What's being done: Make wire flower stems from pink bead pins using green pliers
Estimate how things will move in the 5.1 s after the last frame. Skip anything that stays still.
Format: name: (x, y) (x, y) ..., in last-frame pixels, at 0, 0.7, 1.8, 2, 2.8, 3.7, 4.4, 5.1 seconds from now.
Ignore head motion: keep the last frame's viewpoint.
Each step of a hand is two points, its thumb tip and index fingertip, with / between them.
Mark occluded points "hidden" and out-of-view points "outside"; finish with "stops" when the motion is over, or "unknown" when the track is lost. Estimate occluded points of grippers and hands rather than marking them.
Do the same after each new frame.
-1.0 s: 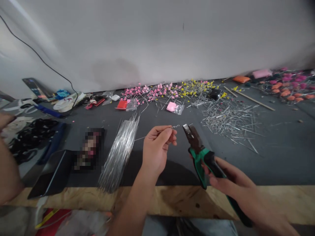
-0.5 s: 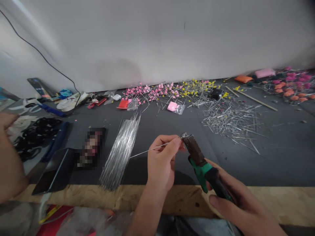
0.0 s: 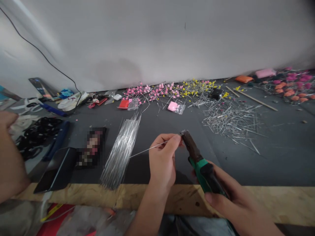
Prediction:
green-handled pliers: (204, 172) (202, 168) (204, 173) (200, 168) (194, 157) (193, 141) (191, 137) (201, 141)
thin silver wire: (156, 146) (155, 144) (147, 155) (147, 155) hidden (161, 121) (159, 119) (156, 130)
left hand: (177, 137)/(178, 139) (176, 136)/(177, 138) (179, 140)/(179, 138) (177, 138)/(178, 137) (172, 130)/(171, 130) (202, 144)/(195, 137) (185, 123)/(183, 116) (173, 125)/(173, 121)
right hand: (206, 190)/(195, 165) (203, 185)/(194, 166) (205, 197)/(193, 177) (201, 188)/(195, 180) (195, 171)/(190, 168) (186, 157)/(183, 145) (189, 151)/(190, 142) (201, 151)/(200, 152)

